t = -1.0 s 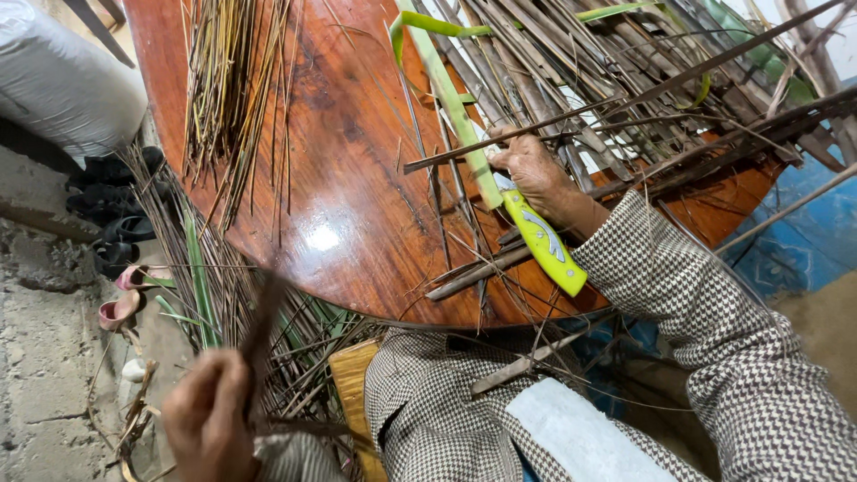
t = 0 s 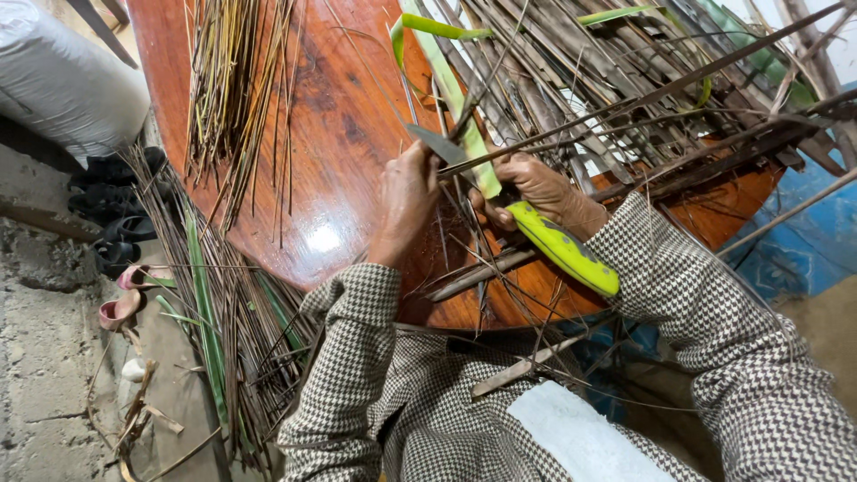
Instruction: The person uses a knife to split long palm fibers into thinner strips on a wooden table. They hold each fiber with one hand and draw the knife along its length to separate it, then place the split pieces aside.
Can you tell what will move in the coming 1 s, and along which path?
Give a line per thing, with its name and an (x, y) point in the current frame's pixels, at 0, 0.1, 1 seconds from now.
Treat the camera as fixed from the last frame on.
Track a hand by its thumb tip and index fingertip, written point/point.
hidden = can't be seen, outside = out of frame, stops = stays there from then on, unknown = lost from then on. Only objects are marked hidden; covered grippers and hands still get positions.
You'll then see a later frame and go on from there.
light green palm leaf strip: (449, 91) (451, 89) (464, 79)
left hand: (440, 162)/(443, 161) (443, 159)/(446, 155) (439, 184)/(432, 187)
right hand: (489, 189)/(474, 181) (486, 186)/(471, 171) (481, 184)/(462, 160)

